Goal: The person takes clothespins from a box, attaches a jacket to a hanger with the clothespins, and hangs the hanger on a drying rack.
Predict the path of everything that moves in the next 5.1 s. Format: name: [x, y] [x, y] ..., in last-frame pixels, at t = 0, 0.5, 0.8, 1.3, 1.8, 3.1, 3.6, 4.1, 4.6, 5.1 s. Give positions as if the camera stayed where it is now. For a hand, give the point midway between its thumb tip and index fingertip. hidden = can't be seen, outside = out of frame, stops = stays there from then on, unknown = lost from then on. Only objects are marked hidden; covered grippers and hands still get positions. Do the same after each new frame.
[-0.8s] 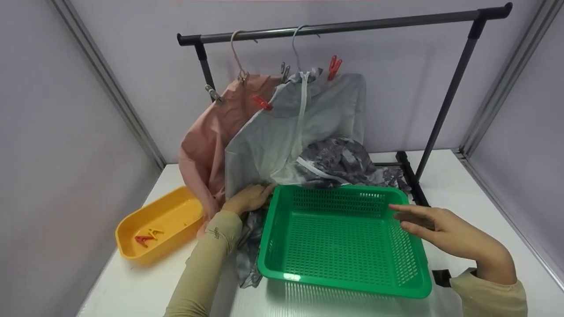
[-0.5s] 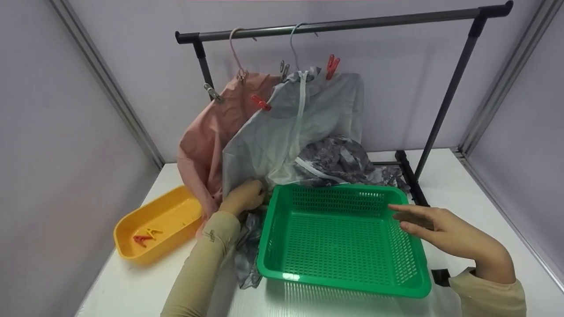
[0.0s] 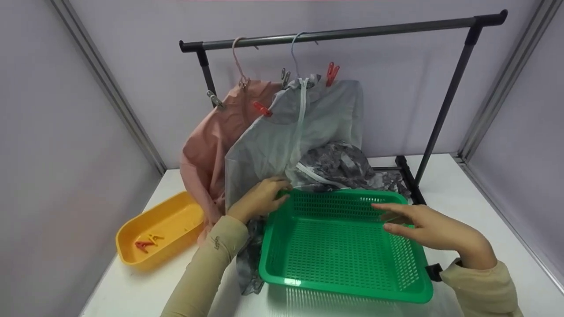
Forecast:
green plastic basket: [343, 244] [343, 244] [343, 244] [343, 244] [343, 244] [343, 244] [343, 244] [348, 246] [353, 241] [364, 240]
left hand: [290, 193] [288, 193] [280, 192] [285, 188] [283, 193] [265, 239] [264, 251] [264, 254] [272, 255] [283, 257]
right hand: [377, 217] [329, 187] [314, 169] [325, 184] [330, 188] [382, 213] [410, 228] [418, 243] [421, 234] [430, 231]

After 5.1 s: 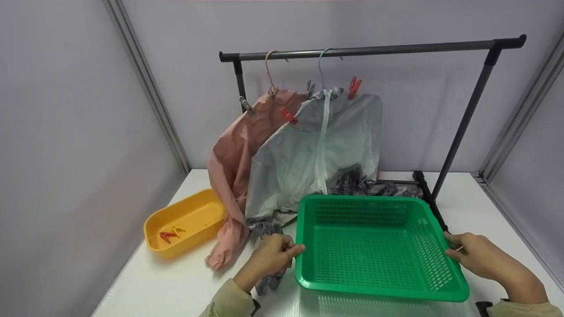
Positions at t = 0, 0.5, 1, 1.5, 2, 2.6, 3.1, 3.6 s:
green plastic basket: [376, 247] [386, 248] [395, 249] [402, 249] [405, 249] [410, 250] stops
left hand: [297, 254] [308, 256] [316, 256] [323, 258] [327, 258] [330, 258] stops
right hand: [443, 243] [453, 245] [462, 248] [469, 249] [472, 250] [477, 251] stops

